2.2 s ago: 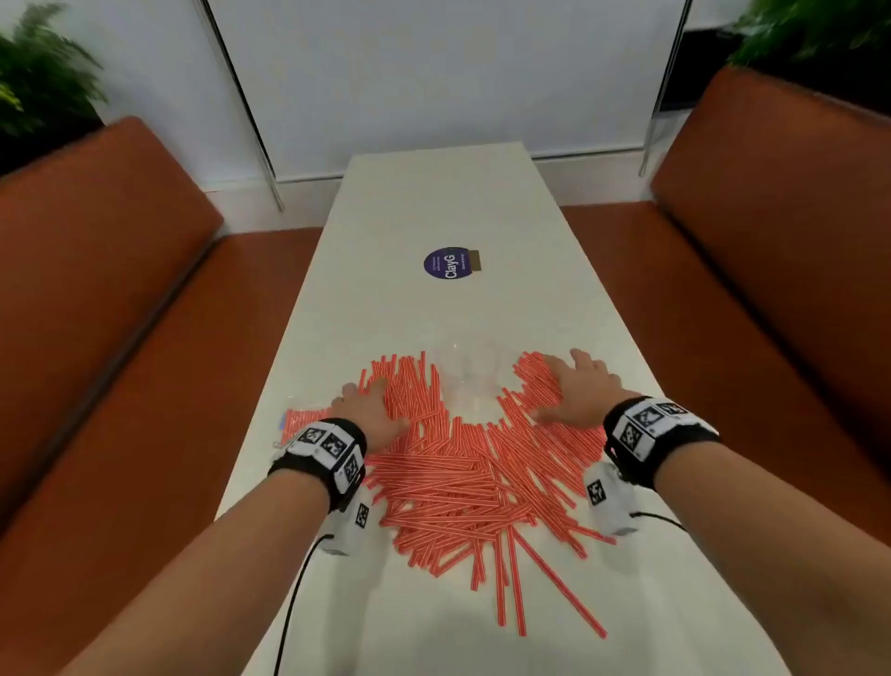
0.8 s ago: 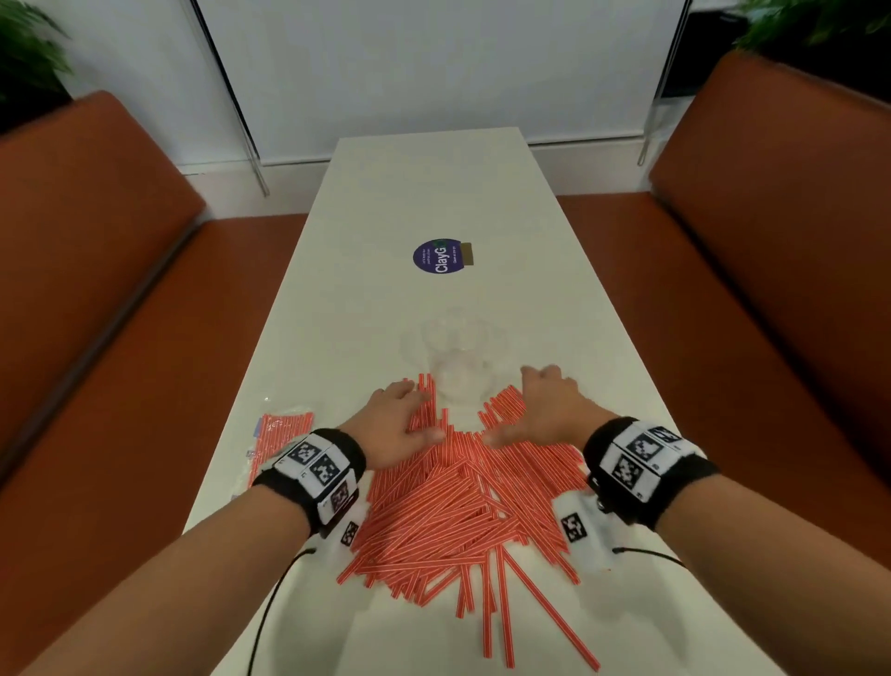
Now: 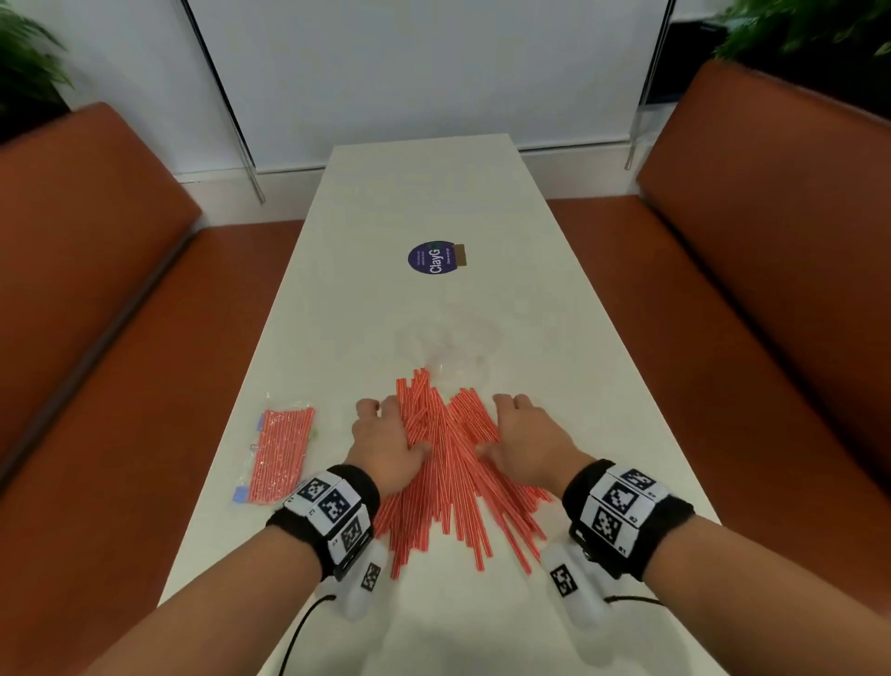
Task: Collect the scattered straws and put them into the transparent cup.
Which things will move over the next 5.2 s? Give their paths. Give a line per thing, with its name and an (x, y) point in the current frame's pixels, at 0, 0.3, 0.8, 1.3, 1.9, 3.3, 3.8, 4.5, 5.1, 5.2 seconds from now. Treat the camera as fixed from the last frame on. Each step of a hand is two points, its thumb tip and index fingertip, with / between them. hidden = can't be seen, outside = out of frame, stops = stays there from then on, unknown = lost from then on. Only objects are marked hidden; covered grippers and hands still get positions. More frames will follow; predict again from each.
pile of loose red straws: (448, 467) (447, 464) (431, 456) (444, 461) stops
handful of red straws: hidden hidden hidden (451, 282) (445, 307) (461, 316) (456, 318) stops
left hand: (433, 440)/(394, 398) (445, 450)/(389, 429) (416, 429)/(419, 434) (399, 401)/(406, 398) (382, 381)/(386, 370) (449, 281)/(451, 285) (468, 299)/(463, 298) (467, 350)/(450, 309) (438, 443)/(428, 376) (432, 472)/(424, 384)
right hand: (474, 442)/(494, 400) (444, 449)/(492, 418) (439, 436)/(445, 418) (439, 261)/(441, 264) (445, 277)/(449, 253) (437, 360)/(455, 285) (473, 253)/(460, 262) (408, 286)/(418, 287) (472, 469)/(493, 389) (464, 533)/(475, 406)

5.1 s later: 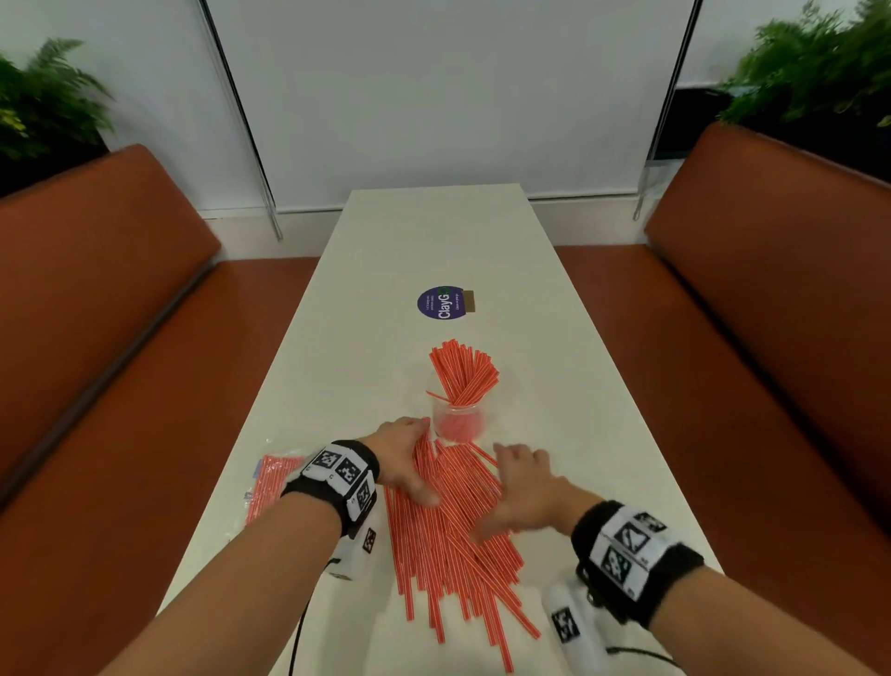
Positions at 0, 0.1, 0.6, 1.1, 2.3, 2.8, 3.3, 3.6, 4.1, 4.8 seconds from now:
pile of loose red straws: (452, 530) (449, 527) (445, 547) (441, 537) (436, 489) (438, 497) (455, 520) stops
handful of red straws: hidden hidden hidden hidden hidden (426, 418) (474, 285) (464, 315) (454, 371) hidden
handful of red straws: hidden hidden hidden hidden hidden (393, 433) (396, 437) (392, 425) (386, 385) (440, 322)
left hand: (440, 502)/(432, 426) (432, 534)/(428, 436) outside/(416, 497) (437, 588)/(422, 486) (419, 471)/(444, 469) (421, 464)/(435, 458) (413, 449)/(424, 443) (405, 433)/(412, 421) (402, 391)/(401, 370) (450, 330)/(450, 303)
right hand: (474, 534)/(498, 445) (463, 608)/(479, 463) (485, 627)/(474, 469) (457, 589)/(453, 489) (425, 452)/(421, 453) (430, 448)/(427, 439) (465, 283)/(461, 285) (455, 315)/(459, 302) (475, 323)/(465, 320) (443, 421)/(490, 332)

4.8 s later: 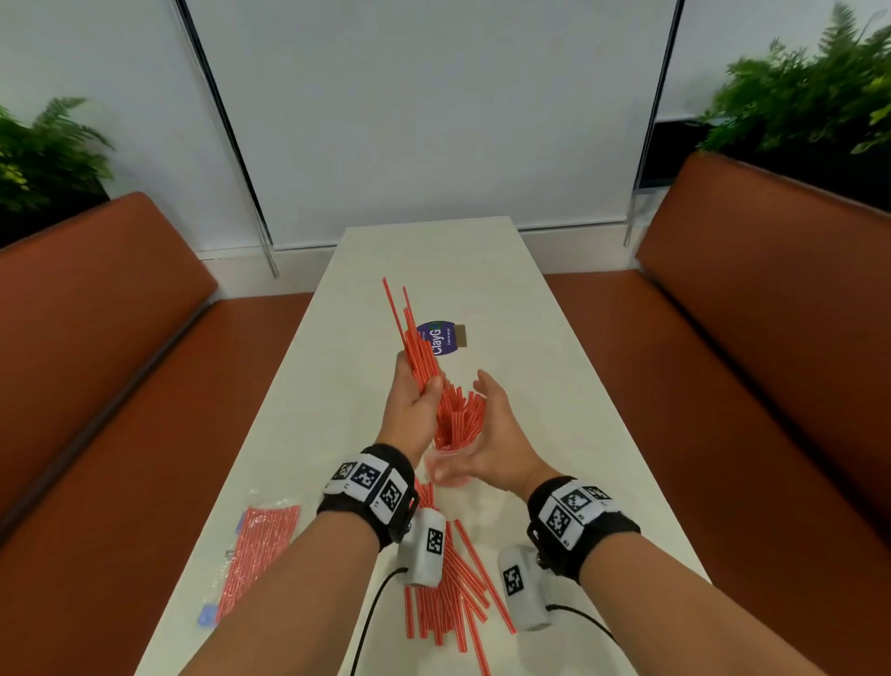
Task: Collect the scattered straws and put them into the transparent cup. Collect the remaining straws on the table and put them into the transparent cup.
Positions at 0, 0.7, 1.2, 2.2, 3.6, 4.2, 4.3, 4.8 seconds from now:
pile of loose red straws: (448, 592) (448, 592) (448, 592) (448, 592) (448, 592) (440, 574) (440, 580) (468, 610)
handful of red straws: (425, 365) (450, 406) hidden hidden hidden hidden hidden hidden
left hand: (435, 373)/(434, 346) (449, 383)/(455, 385) (494, 455)/(398, 371) (489, 459)/(455, 399) (484, 484)/(460, 422) (433, 490)/(413, 463) (447, 508)/(421, 479) (456, 668)/(455, 525)
right hand: (429, 471)/(478, 373) (427, 418)/(434, 355) (440, 356)/(434, 375) (469, 365)/(460, 354) (439, 401)/(458, 358) outside/(643, 662) outside/(623, 661) outside/(527, 663)

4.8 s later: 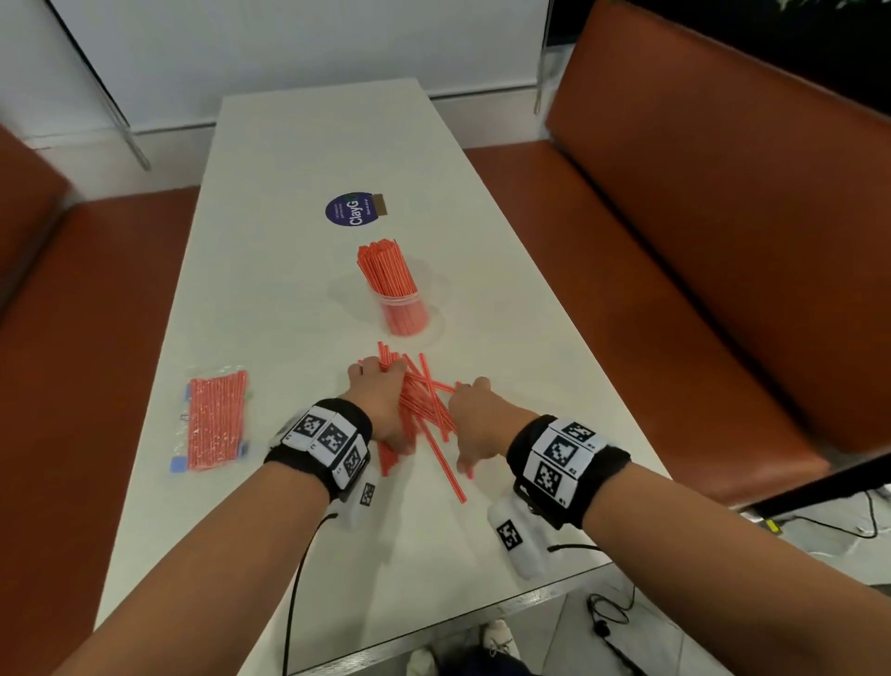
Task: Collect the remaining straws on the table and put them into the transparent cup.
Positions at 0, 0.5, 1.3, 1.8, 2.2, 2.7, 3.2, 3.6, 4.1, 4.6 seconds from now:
pile of loose red straws: (418, 404) (398, 401) (384, 388) (394, 383) (376, 383) (371, 387) (374, 341) (385, 154) (404, 204) (391, 252)
left hand: (413, 452)/(399, 358) (382, 443)/(375, 344) (371, 417)/(366, 356) (376, 414)/(361, 360) (376, 403)/(361, 367) (370, 408)/(352, 374) (354, 370)/(313, 298) (407, 337)/(342, 287) (436, 297)/(389, 265) (438, 297)/(392, 261)
right hand: (449, 466)/(468, 436) (444, 464)/(432, 395) (404, 423)/(406, 375) (431, 419)/(426, 373) (378, 406)/(378, 366) (380, 388)/(385, 373) (407, 359)/(394, 343) (388, 186)/(387, 186) (395, 227)/(401, 218) (400, 223)/(389, 224)

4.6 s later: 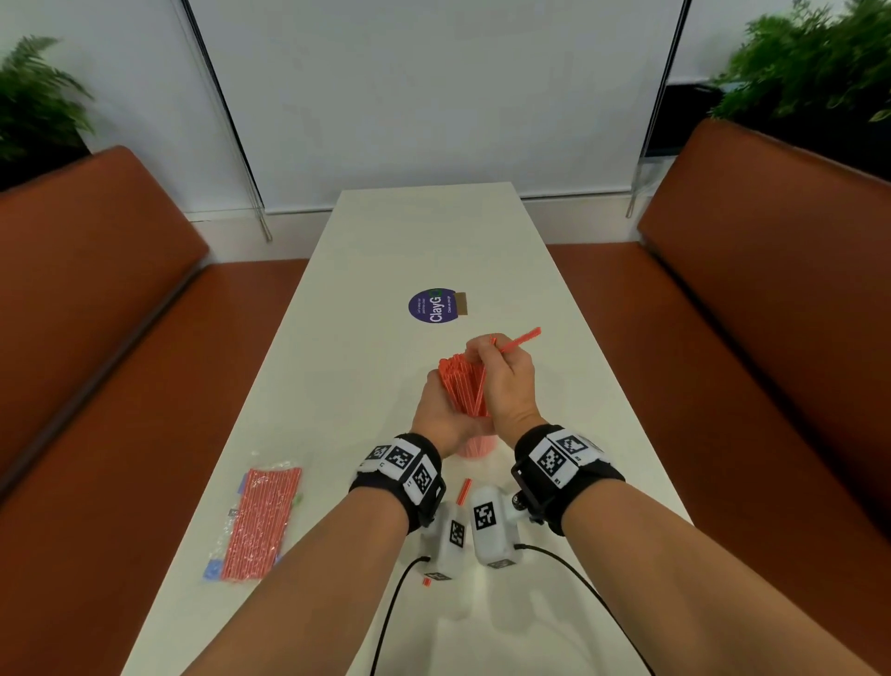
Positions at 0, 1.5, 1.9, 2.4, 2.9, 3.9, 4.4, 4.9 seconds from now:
transparent plastic cup: (477, 442) (434, 463) (436, 475) (433, 467) (424, 476) stops
pile of loose red straws: (466, 383) (424, 407) (424, 406) (424, 405) (419, 416) (414, 422) stops
single red straw: (461, 499) (461, 499) (461, 499) (461, 499) (441, 561) (471, 554) (454, 541) (461, 392)
left hand: (510, 430)/(466, 378) (469, 442)/(420, 396) (452, 462)/(436, 403) (464, 458)/(431, 402) (449, 469)/(415, 410) (452, 477)/(409, 422) (454, 479)/(410, 423) (446, 468)/(409, 420)
right hand: (480, 346)/(468, 348) (414, 345)/(447, 327) (386, 390)/(388, 370) (425, 423)/(454, 364) (457, 502)/(459, 482) (484, 529)/(501, 515) (493, 554)/(486, 549) (457, 407)/(458, 377)

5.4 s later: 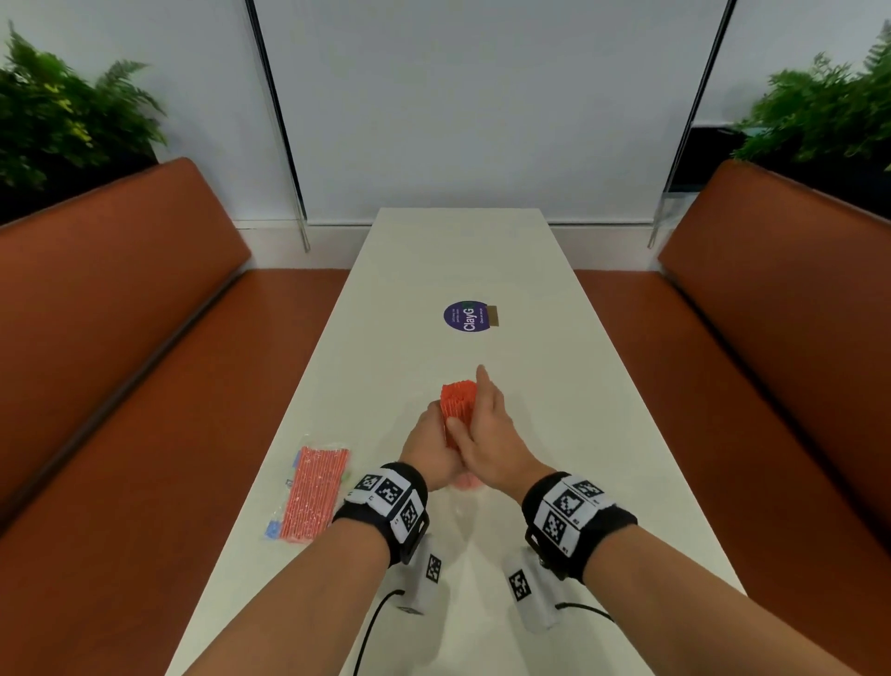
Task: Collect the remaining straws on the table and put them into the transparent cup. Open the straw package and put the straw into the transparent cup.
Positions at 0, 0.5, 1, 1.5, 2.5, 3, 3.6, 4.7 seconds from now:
transparent plastic cup: (466, 474) (477, 471) (487, 468) (493, 465) stops
pile of loose red straws: (458, 404) (469, 423) (482, 414) (471, 416) (489, 415) stops
clear plastic straw package: (313, 492) (313, 492) (313, 492) (313, 492) (362, 452) (417, 427) (446, 438) (482, 531)
small bundle of red straws: hidden hidden hidden hidden hidden hidden (438, 412) (564, 400)
left hand: (476, 449)/(462, 416) (503, 469)/(470, 410) (513, 465)/(480, 409) (492, 471)/(452, 410) (350, 471)/(358, 468) (443, 422)/(439, 407) (460, 439)/(482, 429) (503, 543)/(499, 506)
right hand: (453, 418)/(482, 368) (462, 381)/(461, 373) (483, 391)/(509, 358) (456, 384)/(477, 349) (346, 478)/(355, 457) (417, 466)/(414, 461) (461, 475)/(451, 478) (582, 341)/(569, 347)

